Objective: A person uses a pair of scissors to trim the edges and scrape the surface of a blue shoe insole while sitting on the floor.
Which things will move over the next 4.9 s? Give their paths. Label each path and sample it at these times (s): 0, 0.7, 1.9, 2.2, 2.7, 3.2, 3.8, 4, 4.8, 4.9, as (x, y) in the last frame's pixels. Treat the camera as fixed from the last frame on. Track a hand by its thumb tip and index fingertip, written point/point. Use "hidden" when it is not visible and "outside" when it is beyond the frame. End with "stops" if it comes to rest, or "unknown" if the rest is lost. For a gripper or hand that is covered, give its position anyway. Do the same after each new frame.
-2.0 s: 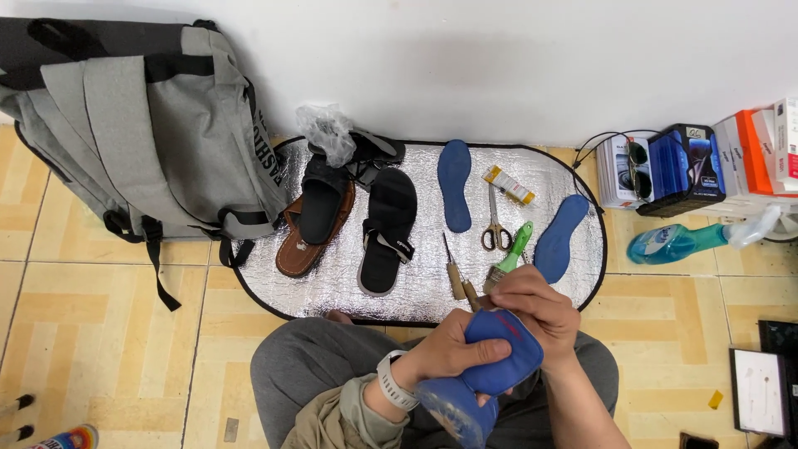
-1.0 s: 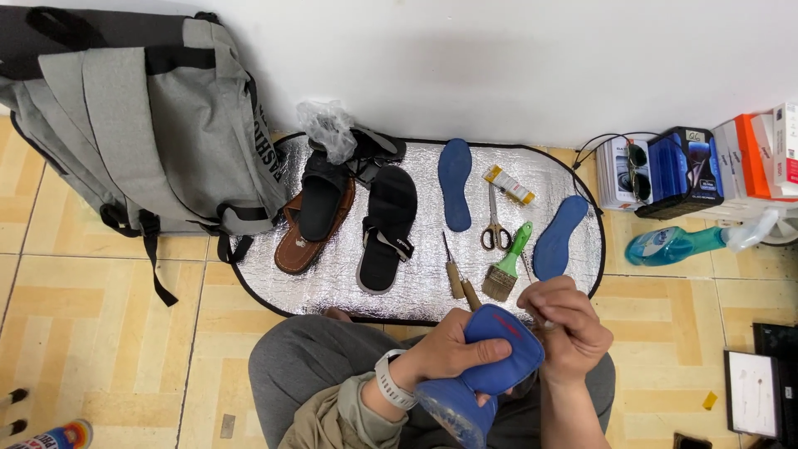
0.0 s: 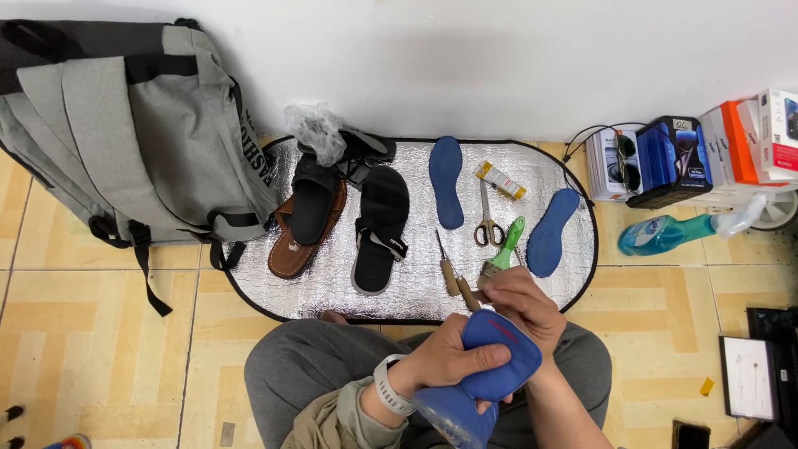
blue shoe with long tongue: (479, 378) (486, 389) (478, 376) (459, 371) (459, 375) (462, 379) (464, 379) (466, 380) (477, 361) (476, 365)
folded brown sandpaper: (481, 297) (471, 308) (505, 280) (518, 324) (490, 343) (517, 290) (497, 336) (521, 296) (517, 284) (491, 286)
left hand: (503, 359)/(516, 358) (513, 372)/(523, 376) (500, 345)/(514, 342) (474, 302)/(471, 321) (475, 305)/(476, 314) (481, 316)/(489, 310) (481, 316)/(486, 313) (481, 320)/(490, 312) (489, 314)/(491, 316) (489, 315)/(489, 324)
right hand: (490, 306)/(484, 296) (483, 330)/(475, 308) (519, 290)/(518, 282) (521, 332)/(525, 336) (484, 360)/(488, 356) (522, 299)/(521, 298) (499, 347)/(500, 347) (528, 305)/(529, 305) (531, 302)/(531, 288) (510, 317)/(501, 300)

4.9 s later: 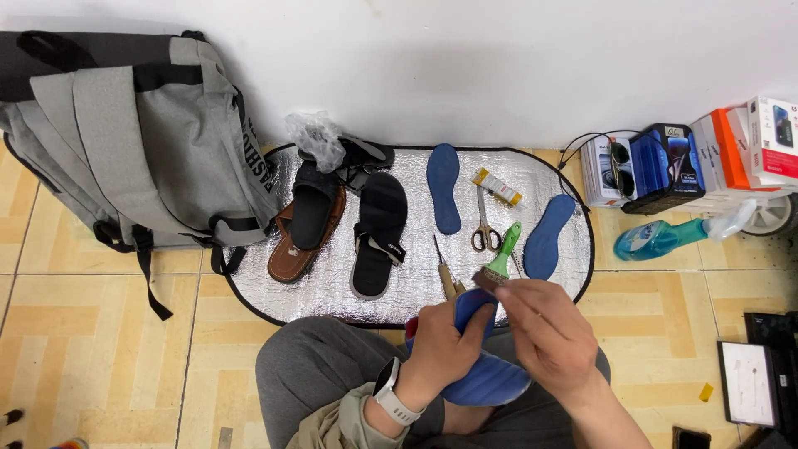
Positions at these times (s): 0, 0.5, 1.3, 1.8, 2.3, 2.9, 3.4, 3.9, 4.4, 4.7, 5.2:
blue shoe with long tongue: (475, 359) (474, 356) (460, 350) (464, 347) (477, 264) (460, 295) (484, 272) (478, 247) (493, 267) (496, 276) (496, 286)
folded brown sandpaper: (487, 281) (487, 276) (518, 283) (554, 272) (516, 333) (491, 290) (554, 287) (513, 349) (491, 352) (501, 322) (508, 305)
left hand: (487, 311)/(486, 320) (478, 306)/(483, 298) (473, 310)/(467, 272) (472, 300)/(460, 301) (453, 256)/(449, 266) (462, 312)/(455, 292) (502, 305)/(494, 277) (488, 311)/(491, 253) (486, 330)/(502, 287) (479, 340)/(504, 294) (478, 350)/(505, 306)
right hand: (506, 311)/(497, 294) (506, 303)/(505, 288) (525, 289)/(524, 270) (563, 278)/(564, 257) (525, 341)/(520, 334) (499, 289)/(495, 273) (565, 296)/(562, 289) (523, 357)/(527, 356) (506, 366)/(504, 359) (522, 341)/(515, 335) (526, 317)/(521, 314)

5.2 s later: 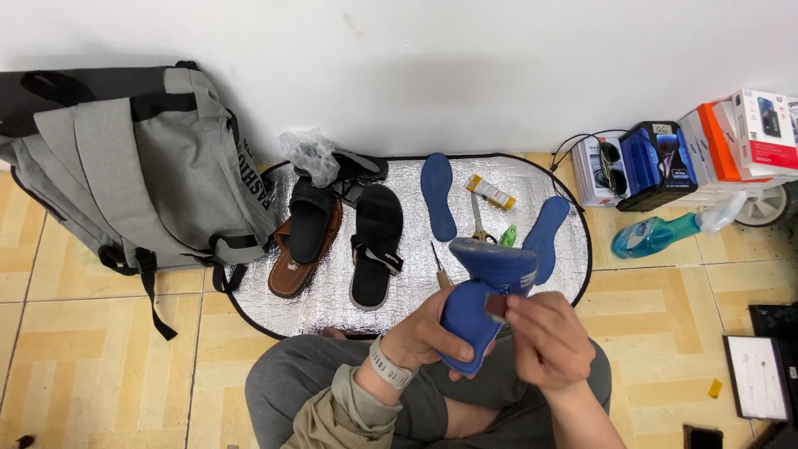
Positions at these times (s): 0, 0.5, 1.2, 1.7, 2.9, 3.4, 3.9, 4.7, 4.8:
blue shoe with long tongue: (484, 288) (483, 290) (438, 324) (452, 320) (442, 370) (441, 370) (441, 375) stops
folded brown sandpaper: (496, 307) (540, 304) (471, 334) (480, 307) (480, 309) (485, 328) (484, 321) (481, 327) (484, 237)
left hand: (466, 352)/(495, 308) (472, 348)/(491, 301) (433, 290)/(427, 276) (464, 301)/(473, 284) (458, 326)/(470, 314) (457, 325)/(463, 325) (462, 336)/(482, 324) (464, 343)/(475, 335) (452, 335)/(461, 327)
right hand: (514, 318)/(508, 315) (551, 315)/(549, 310) (485, 332)/(468, 332) (492, 310)/(482, 300) (491, 320)/(489, 320) (490, 334)/(497, 338) (490, 331)/(492, 328) (488, 331)/(492, 330) (496, 251)/(492, 248)

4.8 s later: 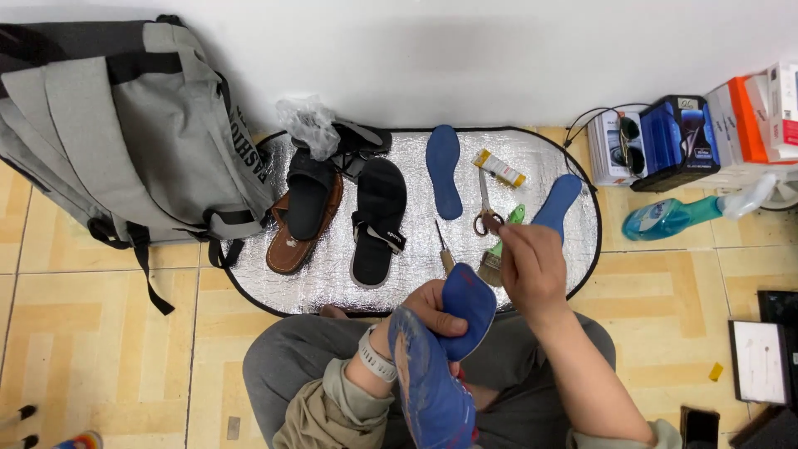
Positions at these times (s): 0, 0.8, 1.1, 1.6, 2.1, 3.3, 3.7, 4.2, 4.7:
blue shoe with long tongue: (440, 364) (417, 322) (415, 306) (417, 319) (441, 349) (445, 348) (445, 346) (429, 351) (433, 352)
folded brown sandpaper: (494, 223) (460, 262) stops
gold-handled scissors: (485, 207) (485, 207) (480, 217) (400, 256) (338, 284) (398, 295) (406, 297) (408, 286) (436, 288)
left hand: (457, 322)/(466, 314) (433, 291)/(429, 298) (427, 269)/(423, 288) (429, 274)/(433, 276) (448, 301)/(453, 301) (450, 296)/(454, 310) (451, 294)/(454, 308) (454, 313)/(458, 310) (457, 317)/(454, 313)
right hand: (506, 238)/(502, 234) (487, 236)/(489, 231) (489, 243)/(501, 244) (494, 324)/(475, 307) (482, 355)/(461, 323) (484, 348)/(485, 345) (479, 347)/(491, 343) (510, 353)/(507, 347) (517, 360)/(529, 349)

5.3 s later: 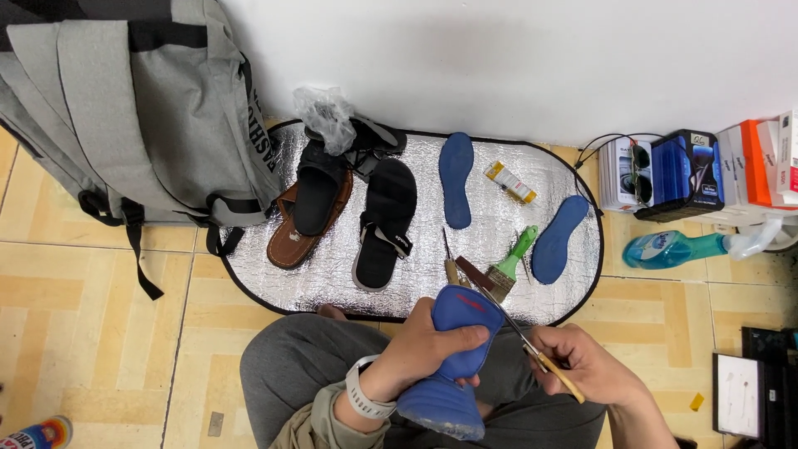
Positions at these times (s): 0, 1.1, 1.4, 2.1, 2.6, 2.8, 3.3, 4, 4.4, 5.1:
gold-handled scissors: (527, 343) (538, 341) (537, 341) (535, 339) (534, 338) (535, 343) (533, 342) (524, 317) (520, 320) (554, 310)
left hand: (482, 334)/(464, 325) (489, 347)/(482, 339) (489, 348)/(486, 341) (491, 350)/(485, 340) (492, 344)/(472, 329) (489, 347)/(485, 340) (490, 346)/(478, 337) (489, 339)/(498, 297) (490, 337)/(502, 285) (493, 344)/(509, 318)
right hand: (529, 386)/(547, 376) (548, 381)/(564, 368) (545, 386)/(560, 366) (540, 373)/(559, 367) (557, 373)/(552, 368) (549, 378)/(551, 368) (535, 379)/(556, 369) (514, 335)/(543, 347) (510, 341)/(538, 347) (551, 347)/(563, 338)

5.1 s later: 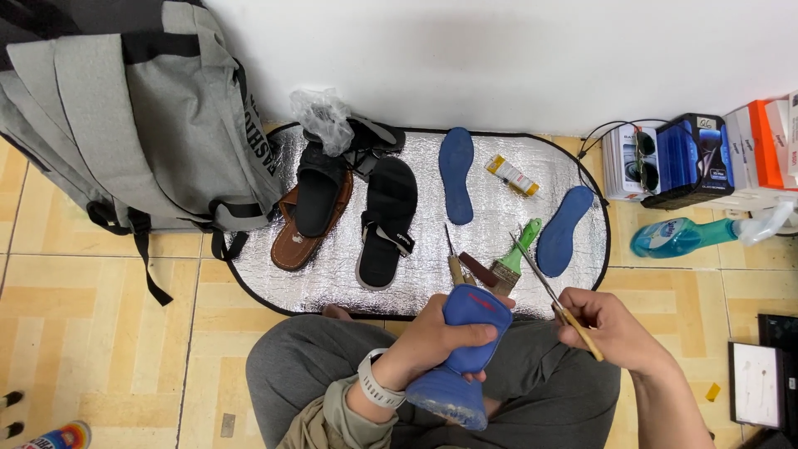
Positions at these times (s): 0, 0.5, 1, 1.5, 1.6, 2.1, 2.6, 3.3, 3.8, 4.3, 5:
blue shoe with long tongue: (458, 367) (460, 368) (460, 367) (461, 364) (461, 364) (461, 367) (461, 367) (462, 371) (464, 390) (484, 422) (492, 422)
gold-handled scissors: (556, 302) (548, 329) (547, 331) (544, 330) (543, 331) (542, 333) (542, 331) (545, 332) (545, 343) (568, 372) (591, 368)
left hand: (492, 338)/(509, 312) (494, 338)/(509, 317) (492, 335)/(490, 332) (492, 331)/(488, 333) (492, 331)/(487, 332) (492, 335)/(488, 336) (491, 335)/(486, 336) (494, 341)/(492, 338) (498, 361)/(503, 345) (524, 394)/(513, 390) (537, 399)/(548, 361)
right hand: (554, 339)/(566, 331) (554, 367)/(570, 356) (550, 364)/(572, 362) (551, 360)/(565, 361) (548, 364)/(565, 361) (544, 370)/(572, 359) (544, 368)/(568, 360) (553, 367)/(574, 358) (558, 376)/(568, 375) (580, 417)/(593, 398) (622, 417)/(589, 396)

